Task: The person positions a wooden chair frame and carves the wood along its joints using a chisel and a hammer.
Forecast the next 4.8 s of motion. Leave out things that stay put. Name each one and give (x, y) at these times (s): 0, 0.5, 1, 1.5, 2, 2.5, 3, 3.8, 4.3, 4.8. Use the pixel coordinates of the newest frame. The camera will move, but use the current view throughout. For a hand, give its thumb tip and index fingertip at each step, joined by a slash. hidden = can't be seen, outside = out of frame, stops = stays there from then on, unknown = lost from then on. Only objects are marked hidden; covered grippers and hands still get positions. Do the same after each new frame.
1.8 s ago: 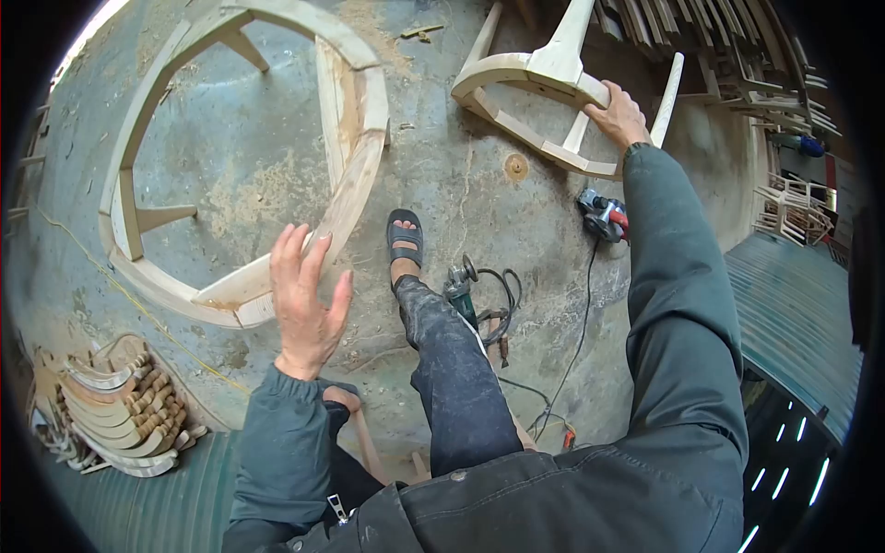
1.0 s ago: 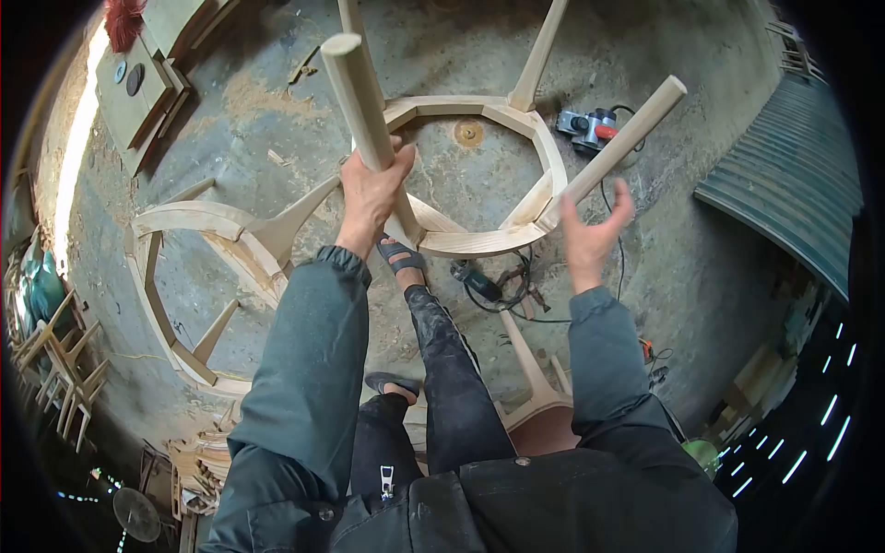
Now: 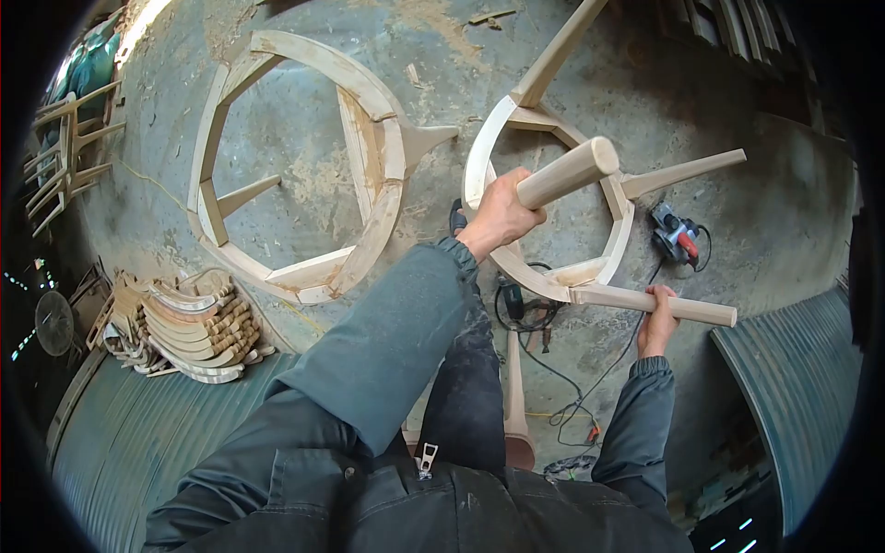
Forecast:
pale wooden chair frame: (553, 196) (507, 204) (535, 198) (537, 195) (503, 204) (198, 307) (290, 322) (317, 379) (346, 311) (328, 289)
round pale wooden chair frame: (301, 169) (301, 169) (298, 165) (231, 113) (165, 70) stops
wooden-handled claw hammer: hidden hidden hidden hidden hidden hidden hidden hidden (531, 360) (540, 317)
left hand: (540, 210)/(532, 189) (513, 194)/(502, 165) (371, 269)/(365, 230) (273, 172)/(254, 133) (442, 312)/(434, 265) (339, 248)/(340, 245) (313, 346)/(325, 347) (317, 361)/(328, 349) (324, 363)/(341, 348) (324, 357)/(334, 345)
right hand: (657, 286)/(660, 286) (626, 300)/(631, 297) (636, 299)/(643, 296) (644, 299)/(650, 294) (570, 285)/(584, 279) (363, 302)/(358, 266) (374, 330)/(388, 308) (400, 422)/(398, 408) (582, 338)/(587, 332) (534, 327)/(549, 319)

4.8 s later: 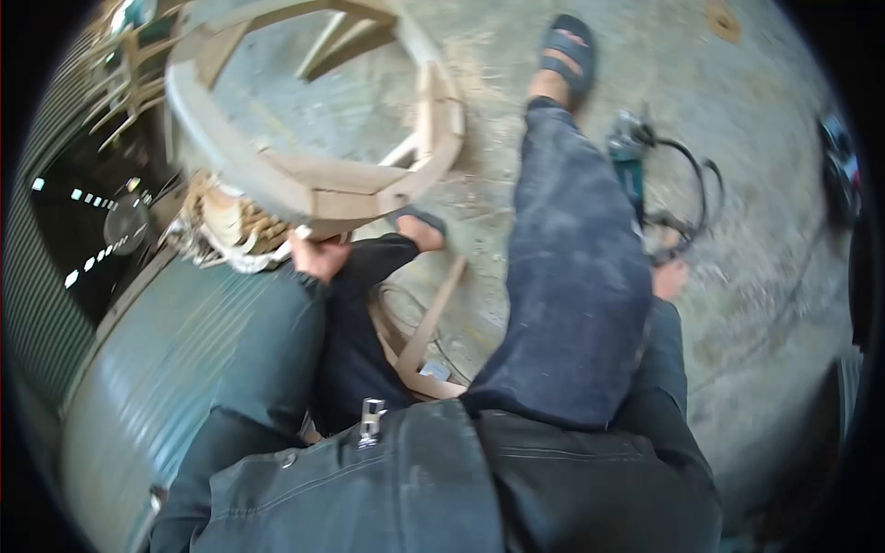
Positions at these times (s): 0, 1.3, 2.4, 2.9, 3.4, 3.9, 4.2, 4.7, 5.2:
pale wooden chair frame: (318, 118) (306, 101) stops
wooden-handled claw hammer: (666, 246) outside hidden hidden hidden (380, 511) (378, 524) (389, 488) (402, 477)
wooden-handled chisel: hidden (282, 503) outside outside outside (169, 548) (172, 546) (159, 526) (257, 387)
left hand: (295, 219)/(318, 205) (313, 529)/(278, 504) outside outside outside outside outside (150, 525)/(150, 521) (225, 371)/(247, 365)
right hand: (654, 261)/(678, 254) (276, 537)/(242, 521) (432, 472)/(440, 453) (439, 464)/(441, 456) (375, 399)/(375, 389) (438, 431)/(440, 420) (438, 466)/(446, 455) (439, 436)/(448, 420) (444, 438)/(455, 420)

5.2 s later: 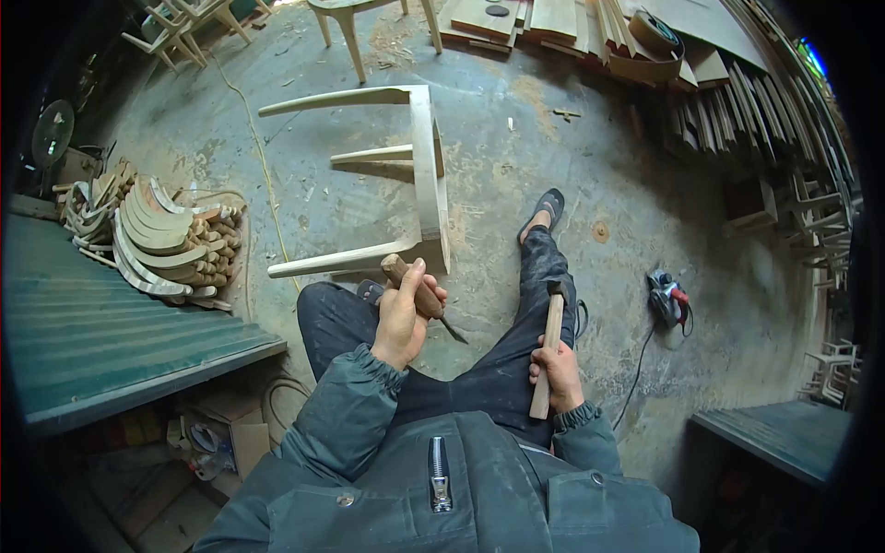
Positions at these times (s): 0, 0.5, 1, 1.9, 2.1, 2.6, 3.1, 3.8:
wooden-handled claw hammer: (550, 343) (553, 339) (538, 329) (507, 310) (521, 306) hidden hidden hidden
wooden-handled chisel: (422, 294) (428, 268) (344, 430) (230, 442) (289, 440) (294, 418) (279, 407) (301, 432)
coiled tan hose: (283, 404) (283, 404) (283, 404) (283, 404) (283, 404) (283, 404) (299, 399) (308, 410)
left hand: (417, 262)/(425, 272) (442, 253)/(436, 254) (348, 432)/(329, 410) (231, 429)/(229, 433) (289, 436)/(284, 432) (284, 416)/(295, 420) (269, 414)/(268, 413) (294, 428)/(295, 431)
right hand: (536, 352)/(539, 341) (538, 345)/(545, 334) (525, 338)/(530, 347) (510, 325)/(504, 319) (528, 310)/(516, 313) (441, 253)/(449, 257) (420, 253)/(433, 252) (401, 239)/(410, 232)

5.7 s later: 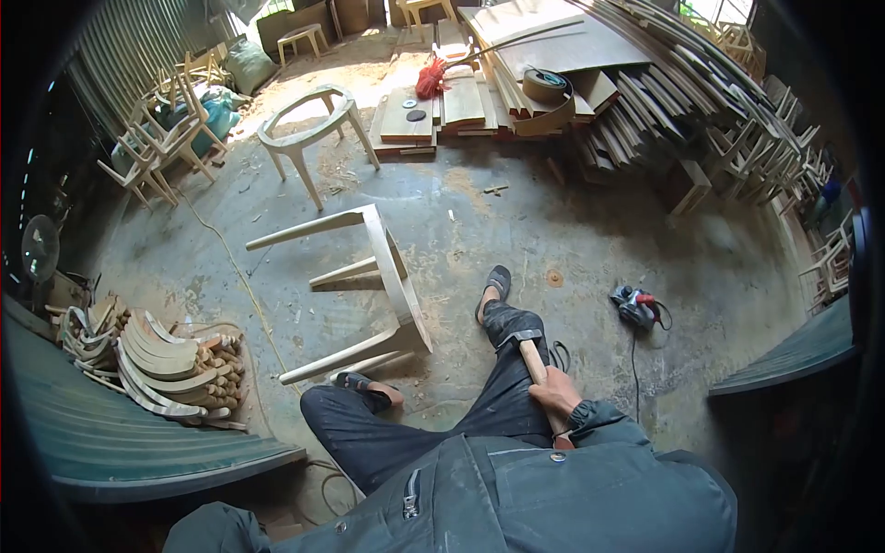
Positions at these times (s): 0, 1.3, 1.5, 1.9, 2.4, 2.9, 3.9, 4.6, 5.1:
wooden-handled claw hammer: hidden (544, 373) (547, 373) (526, 346) (497, 354) (470, 325) (456, 317) (447, 295) (445, 321)
wooden-handled chisel: hidden hidden (186, 414) (416, 329) (412, 318) (395, 310) stops

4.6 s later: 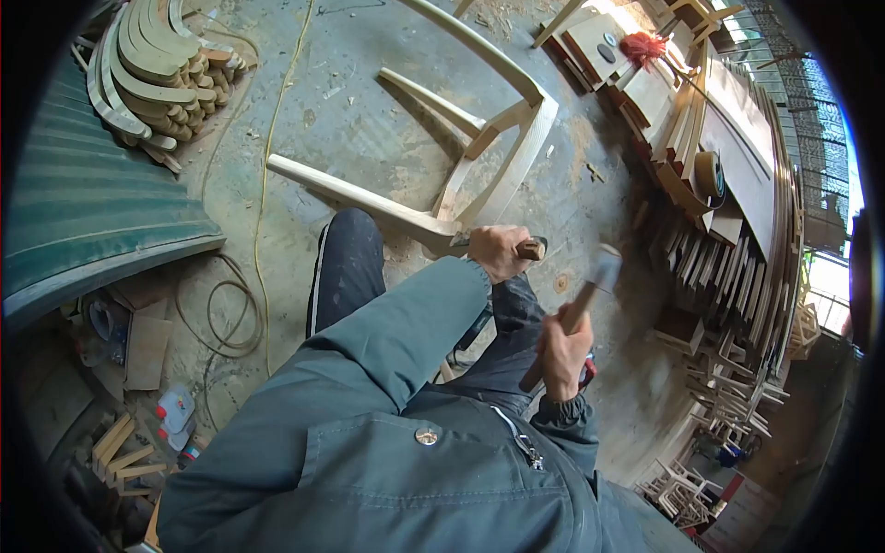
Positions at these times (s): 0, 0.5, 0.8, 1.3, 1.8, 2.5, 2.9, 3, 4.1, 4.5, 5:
pale wooden chair frame: (459, 141) (459, 141) (459, 141) (465, 153) (463, 164) (446, 175) stops
wooden-handled claw hammer: (574, 312) (538, 318) (541, 360) (509, 372) (518, 372) (500, 364) (518, 370) (517, 368) (580, 388) (541, 367) (522, 368)
wooden-handled chisel: (503, 246) (500, 247) (452, 188) (472, 218) (479, 237) (468, 299) (478, 301) (476, 295) (470, 290) (470, 289) (478, 314)
left hand: (540, 247)/(522, 244) (535, 255)/(518, 247) (485, 185)/(478, 190) (502, 228)/(479, 215) (498, 247)/(474, 223) (488, 309)/(486, 291) (507, 319)/(504, 308) (507, 309)/(504, 299) (504, 294)/(496, 288) (504, 300)/(495, 295) (505, 335)/(503, 325)
right hand: (549, 315)/(555, 312) (523, 327)/(532, 323) (523, 358)/(531, 352) (502, 367)/(504, 360) (510, 369)/(512, 361) (490, 359)/(494, 350) (500, 373)/(511, 357) (500, 370)/(512, 353) (526, 359)/(538, 361) (508, 358)/(514, 360) (497, 370)/(508, 368)

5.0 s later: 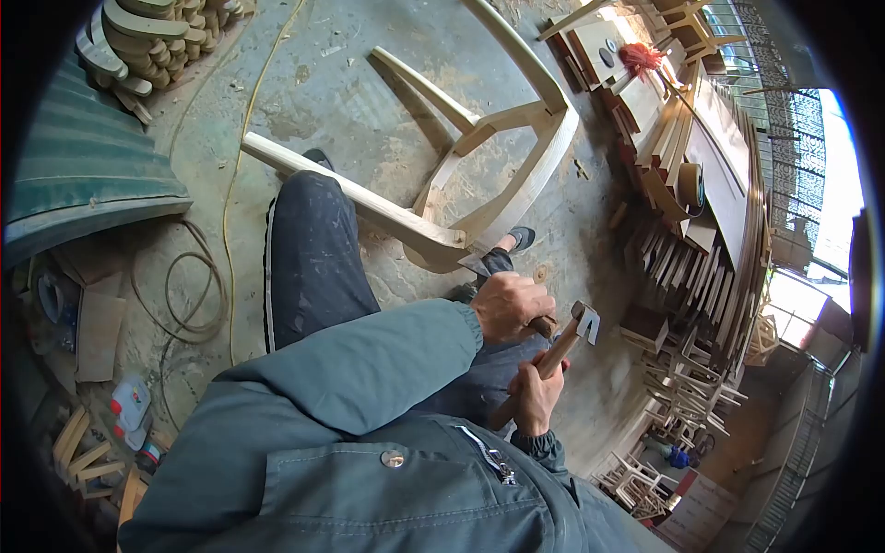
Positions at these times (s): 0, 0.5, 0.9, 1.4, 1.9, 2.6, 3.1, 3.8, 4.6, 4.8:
wooden-handled claw hammer: (550, 359) (538, 350) (607, 353) (551, 336) (573, 352) (549, 344) (562, 316) (546, 318) (636, 324) (552, 302)
wooden-handled chisel: (514, 300) (508, 271) (508, 267) (508, 268) (505, 271) (511, 292) (506, 248) (510, 253) (510, 245) (508, 245)
left hand: (542, 323)/(544, 313) (550, 274)/(540, 270) (547, 269)/(536, 266) (547, 272)/(536, 271) (540, 279)/(534, 275) (542, 316)/(537, 305) (544, 246)/(534, 240) (545, 266)/(535, 260) (548, 243)/(536, 242) (545, 246)/(535, 245)
right hand: (524, 361)/(535, 359) (512, 352)/(524, 350) (565, 344)/(573, 343) (536, 343)/(544, 342) (537, 343)/(543, 347) (518, 349)/(529, 347) (526, 325)/(539, 323) (518, 334)/(527, 332) (586, 313)/(599, 314) (544, 313)/(551, 313)

